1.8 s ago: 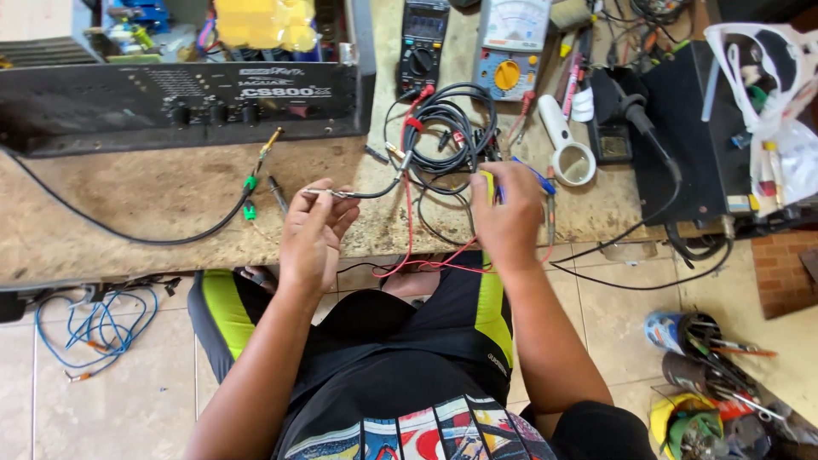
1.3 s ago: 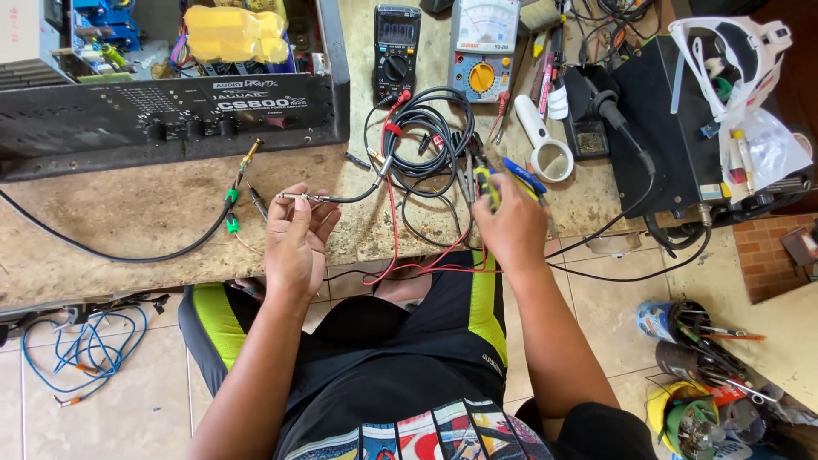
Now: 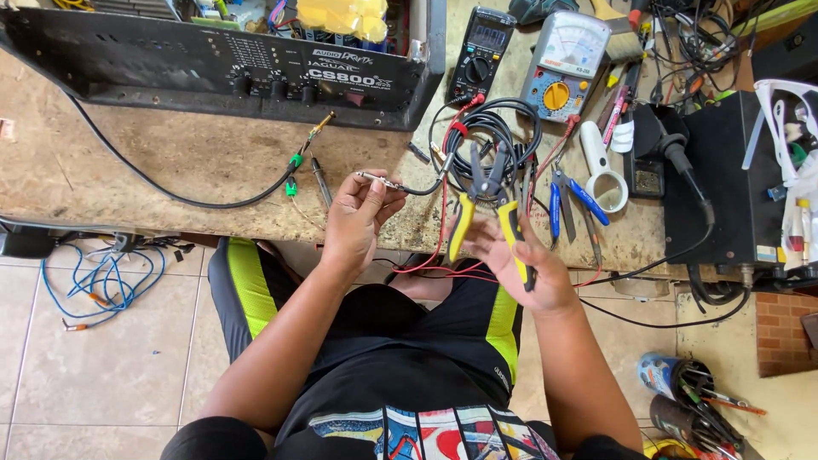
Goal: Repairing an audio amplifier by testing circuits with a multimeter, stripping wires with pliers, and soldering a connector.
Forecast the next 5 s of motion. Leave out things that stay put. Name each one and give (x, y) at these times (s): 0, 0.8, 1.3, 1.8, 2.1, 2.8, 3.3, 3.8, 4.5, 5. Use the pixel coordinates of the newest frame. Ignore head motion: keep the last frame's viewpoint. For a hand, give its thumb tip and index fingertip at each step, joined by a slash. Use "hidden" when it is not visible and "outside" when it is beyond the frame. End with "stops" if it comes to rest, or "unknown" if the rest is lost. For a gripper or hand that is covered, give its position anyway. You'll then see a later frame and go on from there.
silver audio jack plug: (381, 180) (388, 184) (385, 186) (382, 187) (382, 185) (391, 116) (405, 133) (381, 141) outside (458, 195)
coiled black audio cable with red strap: (492, 141) (484, 143) (488, 141) (489, 141) (489, 139) (495, 146) (475, 172) (438, 197) (400, 194) (278, 163)
yellow-handled wire stripper pliers: (487, 215) (506, 187) (510, 190) (510, 190) (497, 198) (573, 188) (576, 197) stops
silver metal plug sleeve: (446, 165) (446, 165) (446, 165) (446, 165) (446, 165) hidden hidden hidden (416, 147) (296, 189)
left hand: (378, 181)/(382, 173) (385, 187)/(392, 177) (384, 187)/(391, 180) (383, 188)/(387, 184) (381, 187)/(385, 179) (390, 121)/(395, 106) (396, 137)/(404, 119) (377, 149)/(386, 131) outside (445, 193)/(446, 191)
right hand: (513, 249)/(497, 224) (491, 215)/(510, 213) (493, 213)/(511, 210) (491, 211)/(511, 211) (482, 217)/(510, 195) (550, 205)/(582, 180) (453, 149)/(449, 133) (432, 164)/(415, 146) (415, 206)/(407, 194) (217, 248)/(205, 237)

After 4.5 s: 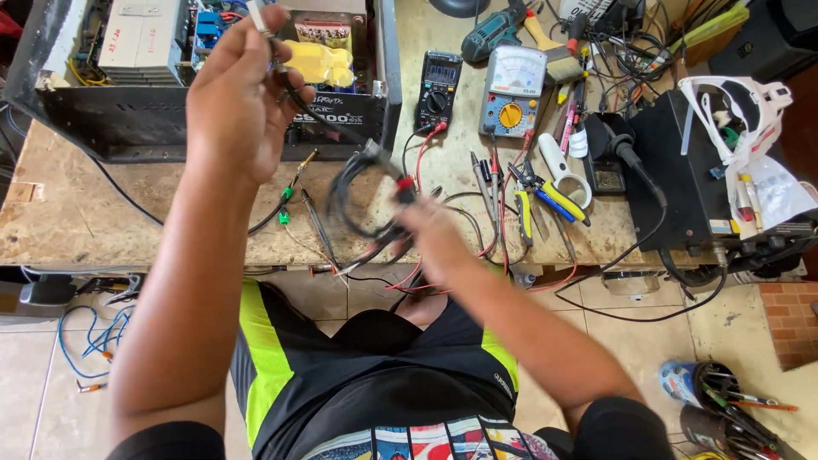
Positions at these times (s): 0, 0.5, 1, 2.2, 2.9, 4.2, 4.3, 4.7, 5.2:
silver audio jack plug: (265, 28) (429, 202) (398, 211) (385, 227) (383, 228) (392, 217) stops
coiled black audio cable with red strap: (371, 198) (269, 188) (259, 184) (258, 186) (257, 189) (265, 187) (266, 185) (262, 187) (257, 195)
black soldering iron: (631, 160) (631, 160) (631, 160) (631, 160) (631, 160) (663, 222) (660, 220) (653, 218) (461, 261)
silver metal plug sleeve: (381, 158) (280, 215) stops
left hand: (264, 45)/(290, 25) (417, 202)/(419, 201) (391, 207)/(393, 202) (373, 226)/(373, 223) (373, 229)/(370, 227) (373, 223)/(364, 226) (374, 222)/(364, 225) (374, 221)/(367, 223) (374, 231)/(362, 228)
right hand: (388, 211)/(381, 203) (219, 268)/(209, 261) (410, 252)/(417, 240) (395, 230)/(394, 223) (390, 225)/(394, 221) (653, 214)/(661, 207) (648, 212)/(656, 203) (648, 212)/(652, 209) (453, 267)/(458, 257)

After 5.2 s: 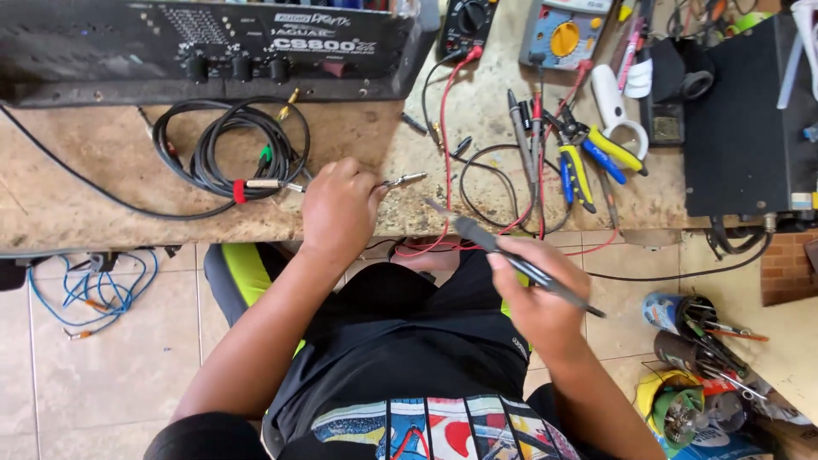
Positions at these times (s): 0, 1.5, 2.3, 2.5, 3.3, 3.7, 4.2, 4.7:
black soldering iron: (505, 252) (459, 225) (464, 226) (464, 223) (467, 227) (469, 231) (474, 245) (470, 224)
right hand: (492, 255)/(500, 245) (465, 230)/(475, 220) (468, 229)/(474, 216) (470, 229)/(477, 215) (465, 230)/(470, 219) (461, 230)/(467, 220) (473, 246)/(481, 240) (476, 232)/(486, 222)

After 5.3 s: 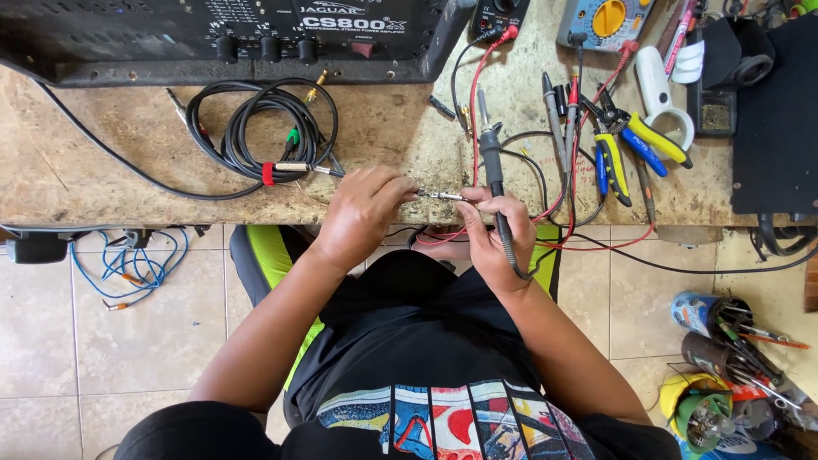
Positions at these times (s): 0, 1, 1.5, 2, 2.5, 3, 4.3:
silver audio jack plug: (440, 195) (433, 170) (435, 175) (438, 173) (441, 177) (441, 178) (452, 166)
black soldering iron: (493, 172) (504, 229) (496, 234) (494, 239) (491, 250) (488, 253) (768, 92)
left hand: (414, 193)/(413, 186) (412, 181)/(404, 178) (413, 188)/(403, 184) (406, 182)/(430, 169) (411, 178)/(433, 179) (401, 179)/(442, 172) (402, 190)/(420, 149)
right hand: (457, 206)/(480, 211) (508, 241)/(515, 222) (499, 238)/(504, 227) (494, 242)/(499, 230) (483, 250)/(490, 237) (480, 251)/(488, 238) (723, 134)/(747, 128)

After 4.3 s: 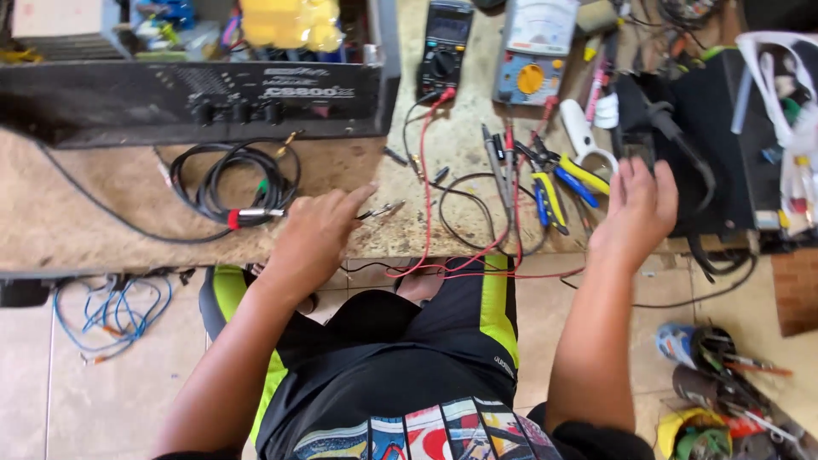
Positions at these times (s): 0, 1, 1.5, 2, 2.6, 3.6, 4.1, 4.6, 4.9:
coiled black audio cable with red strap: (235, 183) (235, 183) (213, 193) (198, 199) (82, 149) hidden outside (578, 23) (578, 23)
silver metal plug sleeve: (256, 212) (256, 212) (295, 201) (373, 167) (343, 215) (354, 209) stops
left hand: (360, 227)/(373, 191) (255, 227)/(206, 194) (251, 220)/(243, 202) (263, 224)/(249, 207) (81, 129)/(100, 135) (335, 174)/(311, 142) (256, 189)/(248, 184) (262, 193)/(245, 180) (234, 199)/(230, 188)
right hand: (634, 171)/(654, 165) (305, 214)/(298, 190) (300, 209)/(301, 193) (381, 166)/(386, 157) (346, 225)/(341, 200) outside outside unknown

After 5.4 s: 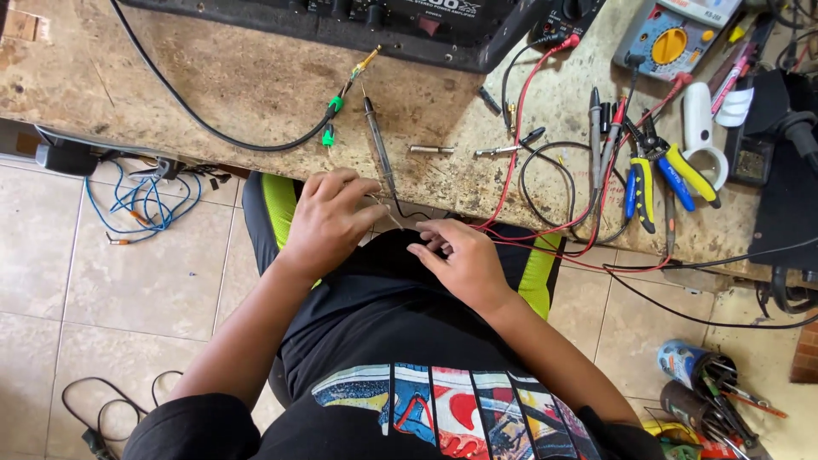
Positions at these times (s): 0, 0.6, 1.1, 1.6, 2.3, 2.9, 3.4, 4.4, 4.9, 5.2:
silver audio jack plug: (496, 151) (496, 151) (496, 151) (496, 151) (457, 140) hidden hidden (449, 151) (462, 160) (450, 152)
silver metal plug sleeve: (431, 149) (431, 149) (431, 149) (433, 147) (420, 132) (457, 149) (442, 150) (415, 149) stops
thin wire with green clip: (387, 212) (421, 165) (333, 142) stops
left hand: (377, 205)/(386, 208) (410, 165)/(408, 162) (406, 167)/(405, 164) (414, 137)/(414, 135) (413, 137)/(416, 133) (417, 143)/(418, 142) (421, 149)/(420, 146) (417, 152)/(421, 137) (422, 163)/(414, 145) (425, 164)/(419, 148)
right hand: (413, 249)/(417, 225) (439, 181)/(438, 168) (440, 205)/(442, 187) (517, 176)/(522, 162) (461, 146)/(460, 140) (467, 147)/(470, 141) (450, 154)/(450, 146) (431, 156)/(432, 137) (436, 157)/(441, 142) (436, 160)/(437, 143)

